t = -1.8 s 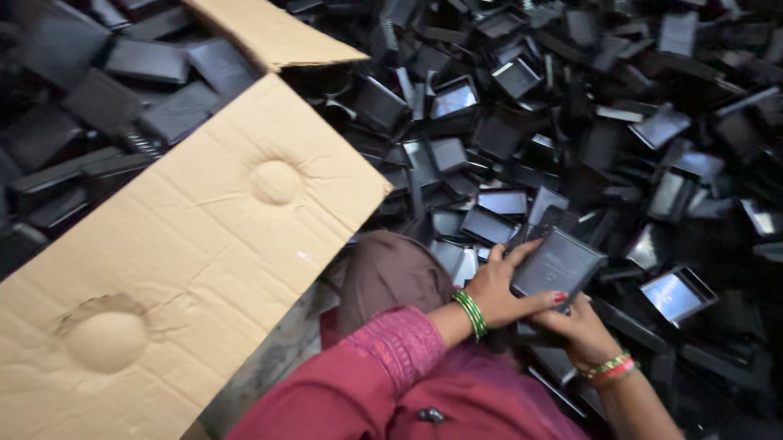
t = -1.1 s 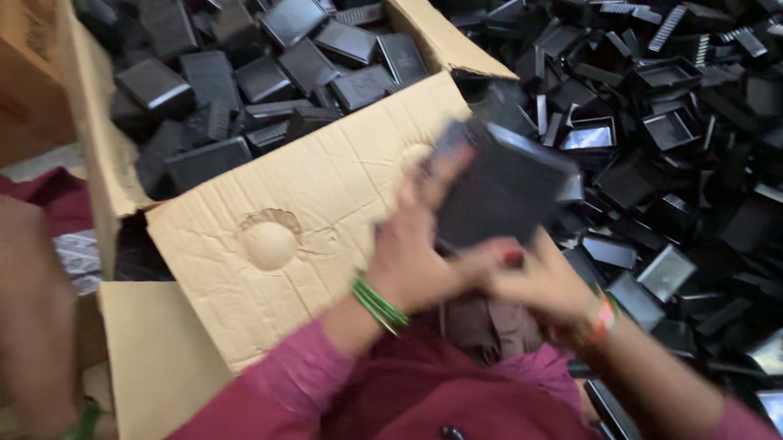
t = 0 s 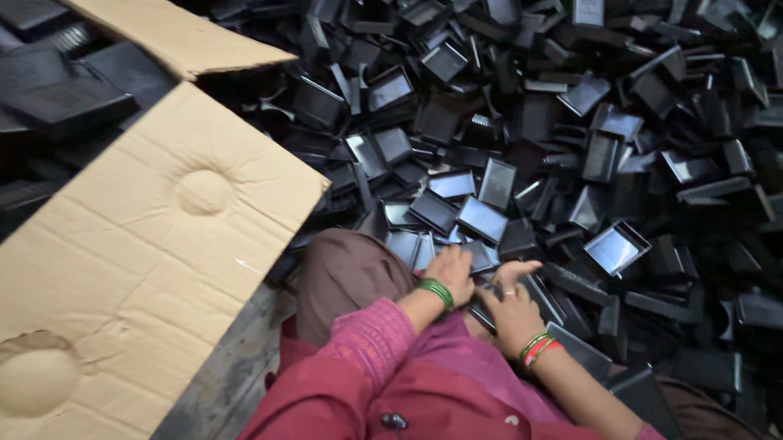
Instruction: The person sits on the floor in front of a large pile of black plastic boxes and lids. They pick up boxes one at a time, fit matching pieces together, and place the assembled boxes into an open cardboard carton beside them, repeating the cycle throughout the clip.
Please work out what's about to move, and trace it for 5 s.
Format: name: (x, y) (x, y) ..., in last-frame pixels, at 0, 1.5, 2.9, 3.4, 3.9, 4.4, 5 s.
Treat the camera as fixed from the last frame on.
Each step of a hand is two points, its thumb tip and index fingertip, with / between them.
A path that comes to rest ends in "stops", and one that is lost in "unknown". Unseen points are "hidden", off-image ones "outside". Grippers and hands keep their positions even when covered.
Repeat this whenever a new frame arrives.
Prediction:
black plastic box: (477, 257) (475, 296) (457, 278) (531, 381) (522, 369) (494, 320) (553, 365)
black plastic box: hidden (657, 357) (622, 282) (590, 270) (693, 411) outside outside
black plastic box: (577, 351) (577, 351) (577, 351) (577, 351) (577, 351) (594, 421) (592, 427)
left hand: (475, 286)/(467, 261) (484, 310)/(451, 271) (472, 287)/(453, 270) (509, 397)/(518, 363) (502, 390)/(520, 343) (502, 338)/(503, 321) (555, 359)/(542, 272)
right hand: (485, 335)/(481, 291) (643, 385)/(642, 336) (632, 282)/(620, 284) (595, 268)/(601, 270) (705, 437)/(717, 387) outside/(627, 411) outside/(613, 431)

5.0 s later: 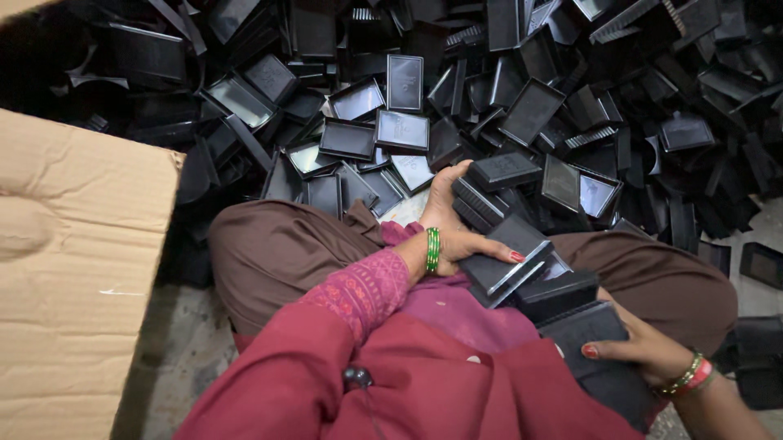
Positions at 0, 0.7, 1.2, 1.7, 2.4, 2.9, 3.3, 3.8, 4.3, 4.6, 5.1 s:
black plastic box: (505, 259) (439, 205) (220, 122) outside hidden hidden hidden hidden hidden hidden hidden
black plastic box: (587, 342) (528, 231) (348, 120) hidden hidden hidden hidden hidden hidden hidden hidden
black plastic box: (557, 295) (483, 190) (255, 75) hidden hidden hidden hidden hidden hidden hidden hidden
black plastic box: hidden hidden hidden hidden (588, 341) (614, 250) (535, 190) (582, 192) (494, 214) (493, 215) (540, 175)
small stack of black plastic boxes: (480, 204) (480, 204) (480, 204) (480, 204) (480, 204) (487, 215) (484, 210) (416, 149) (339, 203) (315, 198) hidden
left hand: (506, 253)/(473, 170) (442, 190)/(461, 176) (207, 114)/(237, 99) unknown
right hand: (587, 346)/(575, 291) (535, 215)/(508, 198) (352, 95)/(330, 99) unknown

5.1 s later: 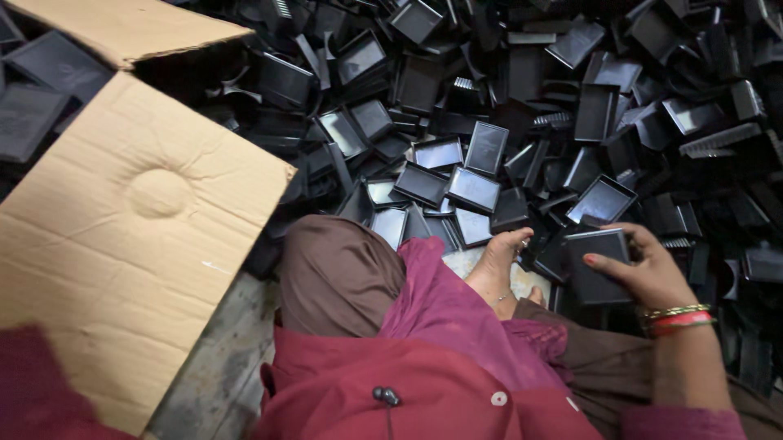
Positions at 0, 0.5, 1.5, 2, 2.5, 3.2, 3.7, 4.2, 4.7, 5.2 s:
black plastic box: (599, 265) (541, 247) (238, 209) hidden hidden hidden hidden hidden hidden hidden
black plastic box: hidden hidden (510, 209) (526, 200) (563, 232) (42, 204) hidden hidden hidden hidden
black plastic box half: hidden hidden hidden hidden hidden (559, 219) (575, 210) (557, 130) stops
glossy black plastic box: (473, 188) (473, 188) (473, 188) (473, 188) (473, 188) (473, 188) (473, 188) (473, 188) (467, 190) (390, 149)
right hand: (589, 260)/(602, 232) (532, 241)/(545, 203) (490, 194)/(517, 170) (537, 201)/(549, 188) (582, 251)/(587, 235) (546, 232)/(561, 198) (587, 225)/(592, 221) (499, 258)/(522, 263) (507, 262)/(536, 243) (503, 260)/(542, 228)

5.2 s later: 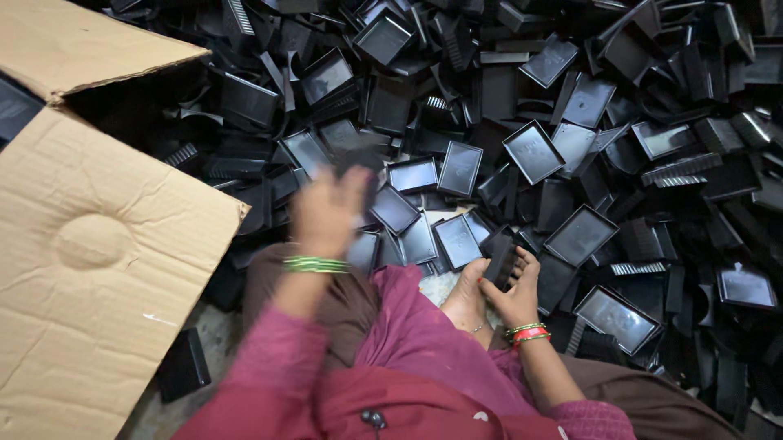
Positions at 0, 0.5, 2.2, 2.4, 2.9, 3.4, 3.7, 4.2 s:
black plastic lid: (499, 259) (500, 256) (497, 257) (492, 264) (447, 279) (448, 281) (474, 256) (472, 279)
black plastic box half: hidden hidden hidden hidden (340, 137) (348, 145) (403, 225) (459, 280)
left hand: (350, 182)/(329, 186) (82, 127)/(5, 125) outside (264, 184)/(235, 168) (376, 156)/(338, 120) (369, 141)/(323, 142) (406, 239)/(407, 210) (441, 245)/(461, 247)
right hand: (482, 281)/(520, 248) (476, 276)/(517, 245) (481, 273)/(510, 245) (475, 287)/(499, 254) (446, 306)/(462, 262) (445, 309)/(461, 264) (471, 283)/(482, 240) (472, 287)/(482, 248)

